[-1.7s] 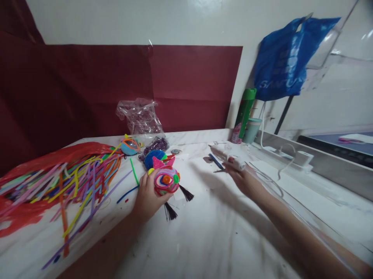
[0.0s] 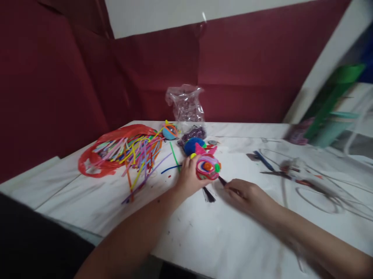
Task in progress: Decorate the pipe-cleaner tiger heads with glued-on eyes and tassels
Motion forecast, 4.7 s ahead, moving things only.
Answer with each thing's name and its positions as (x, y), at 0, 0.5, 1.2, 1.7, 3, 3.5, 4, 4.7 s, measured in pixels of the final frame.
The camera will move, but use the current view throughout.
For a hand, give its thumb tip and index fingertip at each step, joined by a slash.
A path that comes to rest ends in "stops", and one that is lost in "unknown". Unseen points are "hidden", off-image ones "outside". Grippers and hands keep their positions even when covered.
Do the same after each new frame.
left hand: (213, 179)/(201, 156) (210, 177)/(200, 154) (204, 167)/(197, 151) (218, 188)/(222, 191) (227, 187)/(221, 198) (226, 190)/(223, 199) (224, 193)/(221, 200) (209, 171)/(194, 152)
right hand: (230, 191)/(226, 194) (228, 193)/(224, 196) (231, 188)/(234, 189) (231, 187)/(232, 188) (228, 194)/(226, 196) (229, 193)/(228, 196) (227, 194)/(227, 197) (230, 170)/(228, 173)

